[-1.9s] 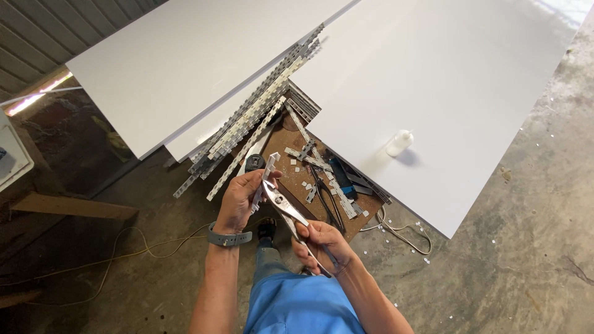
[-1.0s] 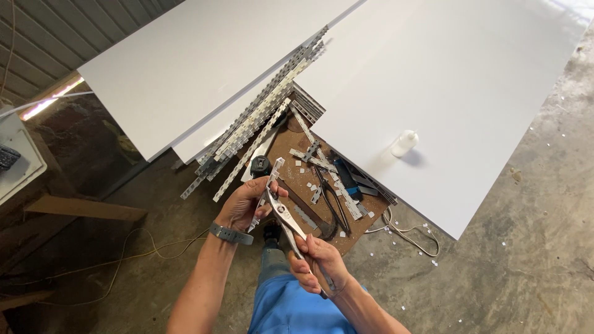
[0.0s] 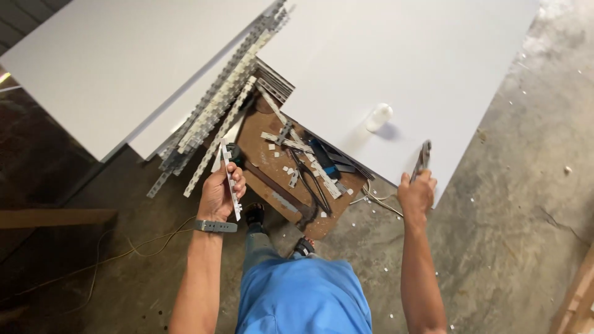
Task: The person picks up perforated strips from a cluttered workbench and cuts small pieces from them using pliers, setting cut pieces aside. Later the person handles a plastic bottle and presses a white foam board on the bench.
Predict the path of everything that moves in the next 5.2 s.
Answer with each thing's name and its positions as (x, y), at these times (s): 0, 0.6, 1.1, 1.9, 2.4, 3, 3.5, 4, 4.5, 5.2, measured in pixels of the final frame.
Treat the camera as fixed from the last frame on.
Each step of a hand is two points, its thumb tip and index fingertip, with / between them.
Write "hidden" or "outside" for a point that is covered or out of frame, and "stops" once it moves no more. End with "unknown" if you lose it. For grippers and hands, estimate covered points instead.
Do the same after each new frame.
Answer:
silver slip-joint pliers: (421, 169) (423, 155) stops
short white notched strip: (230, 180) (240, 174) (248, 185) (274, 192) stops
blue and black utility knife: (323, 159) (323, 159) (316, 159) (301, 201) (296, 202) stops
left hand: (221, 161)/(230, 172) (234, 160)/(242, 158) (248, 186)/(251, 178) (272, 196)/(273, 197) (273, 198)/(273, 199) (279, 198)/(272, 199) (279, 196)/(271, 198) stops
right hand: (405, 176)/(420, 174) (331, 180)/(337, 169) (315, 170)/(325, 158) (298, 209)/(296, 191) (302, 210)/(290, 191) (296, 209)/(287, 192) stops

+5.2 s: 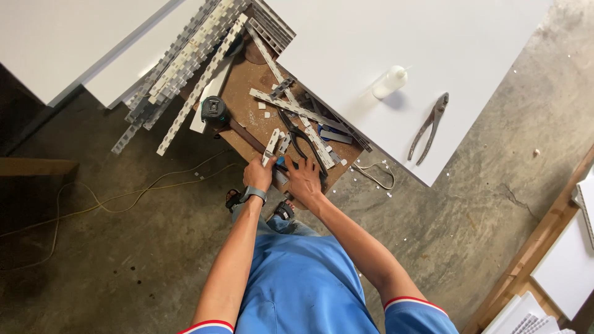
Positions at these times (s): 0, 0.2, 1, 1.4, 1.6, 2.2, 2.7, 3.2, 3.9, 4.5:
short white notched strip: (266, 154) (267, 153) (250, 132) (267, 106) (270, 87) (276, 77) (277, 79) (275, 77) (277, 81) (267, 93)
blue and black utility knife: (292, 168) (291, 166) (272, 141) (272, 147) stops
left hand: (276, 158)/(267, 160) (275, 155)/(266, 161) (240, 133)/(242, 150) (259, 106)/(254, 103) (252, 77)/(259, 80) (262, 66)/(266, 66) (266, 68)/(268, 64) (263, 67)/(269, 60) (268, 74)/(280, 56) (262, 93)/(266, 96)
right hand: (288, 175)/(287, 155) (288, 174)/(288, 154) (267, 140)/(271, 124) (288, 104)/(284, 101) (289, 93)/(285, 92) (290, 87)/(286, 84) (291, 90)/(288, 88) (289, 88)/(285, 84) (291, 92)/(286, 88) (274, 95)/(272, 86)

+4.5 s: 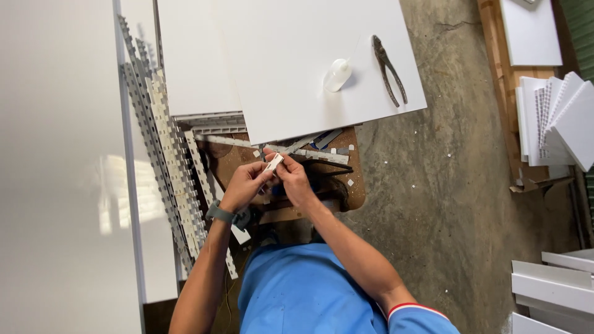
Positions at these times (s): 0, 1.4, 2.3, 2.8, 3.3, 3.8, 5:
silver slip-joint pliers: (387, 68) (398, 59) (391, 222) (388, 221) (385, 227) stops
short white notched strip: (271, 167) (323, 224) (343, 219) (341, 221) (343, 224) stops
left hand: (269, 172)/(271, 168) (311, 218)/(307, 202) (334, 217)/(334, 198) (334, 220)/(335, 203) (339, 223)/(341, 204) (336, 229)/(349, 217) (338, 231)/(345, 218)
right hand: (277, 163)/(269, 158) (398, 80)/(405, 77) (433, 225)/(404, 232) (421, 217)/(410, 229) (406, 227)/(400, 254) (402, 237)/(415, 249) (401, 240)/(410, 245)

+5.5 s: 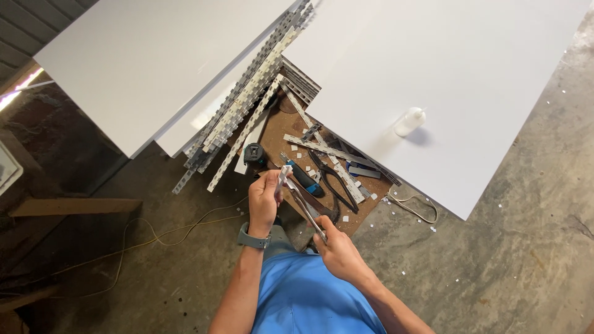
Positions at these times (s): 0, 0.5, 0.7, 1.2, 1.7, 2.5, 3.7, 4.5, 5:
silver slip-joint pliers: (309, 215) (301, 234) (302, 229) (306, 228) (309, 234) (284, 245) (266, 251) (367, 216) (462, 172)
short white notched strip: (280, 183) (272, 184) (276, 183) (276, 187) (281, 191) (263, 200) (251, 205) (260, 212) (273, 209)
left hand: (273, 171)/(289, 175) (265, 166)/(284, 169) (270, 167)/(288, 171) (271, 170)/(288, 177) (279, 178)/(293, 189) (255, 191)/(278, 198) (244, 199)/(261, 210) (256, 189)/(274, 184) (273, 191)/(288, 190)
right hand: (315, 235)/(314, 224) (315, 242)/(293, 234) (322, 237)/(288, 231) (326, 234)/(290, 229) (329, 246)/(289, 242) (304, 258)/(303, 280) (277, 264)/(271, 283) (358, 232)/(357, 229) (444, 182)/(469, 181)

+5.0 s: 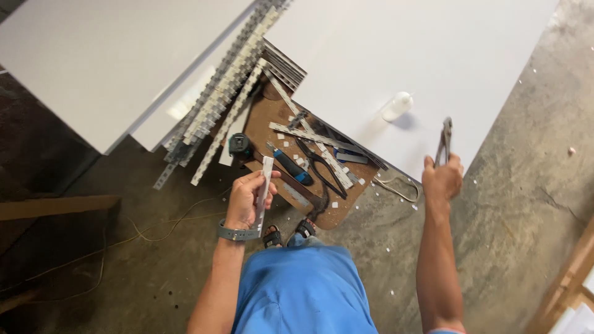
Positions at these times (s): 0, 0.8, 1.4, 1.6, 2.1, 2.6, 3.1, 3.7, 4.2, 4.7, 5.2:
silver slip-joint pliers: (444, 148) (432, 124) stops
short white notched strip: (263, 193) (264, 196) (268, 187) (272, 184) (278, 176) (280, 174) (278, 175) (277, 178) (277, 176) (278, 176) (271, 183)
blue and black utility knife: (291, 165) (283, 162) (289, 184) (296, 186) (303, 185) (303, 185) (303, 186) (304, 187) (304, 186) (303, 188) (303, 175)
left hand: (262, 175)/(277, 174) (265, 186)/(267, 176) (265, 186)/(273, 182) (271, 182)/(278, 183) (282, 180)/(281, 181) (284, 179)/(280, 181) (282, 177)/(281, 179) (278, 180)/(282, 182) (278, 179)/(282, 184) (277, 180)/(281, 184) (270, 176)/(273, 189)
right hand: (426, 159)/(449, 157) (293, 175)/(296, 157) (287, 190)/(294, 173) (293, 193)/(294, 175) (295, 189)/(295, 173) (295, 189)/(296, 174) (294, 191)/(297, 174) (296, 190)/(295, 174) (295, 190)/(296, 175) (296, 191)/(297, 175) (294, 181)/(299, 162)

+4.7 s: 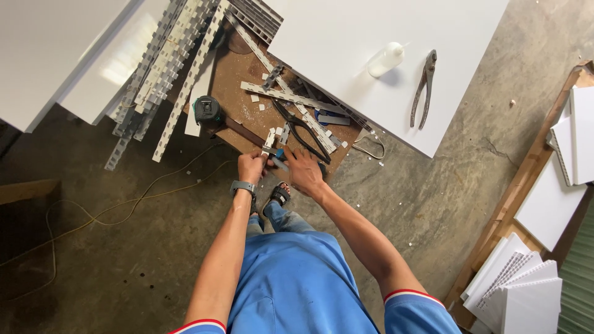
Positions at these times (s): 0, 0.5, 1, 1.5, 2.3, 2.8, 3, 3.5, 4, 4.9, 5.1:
short white notched strip: (265, 149) (259, 158) (272, 130) (250, 85) (259, 70) (259, 67) (259, 66) (259, 69) (272, 78) hidden hidden
blue and black utility knife: (295, 161) (293, 147) (283, 145) stops
left hand: (265, 153)/(269, 157) (257, 150)/(262, 164) (263, 127)/(266, 143) (236, 79)/(233, 69) (235, 52)/(238, 54) (235, 46)/(239, 50) (235, 45)/(239, 48) (246, 62)/(249, 56) (261, 70)/(272, 43) (262, 72)/(272, 60) (263, 71)/(273, 59)
right hand: (287, 164)/(286, 147) (283, 153)/(287, 133) (286, 126)/(280, 118) (284, 89)/(283, 91) (280, 81)/(280, 83) (279, 80)/(275, 79) (278, 80)/(275, 80) (280, 82)/(280, 83) (278, 85)/(282, 90) (275, 76)/(290, 60) (276, 76)/(290, 60)

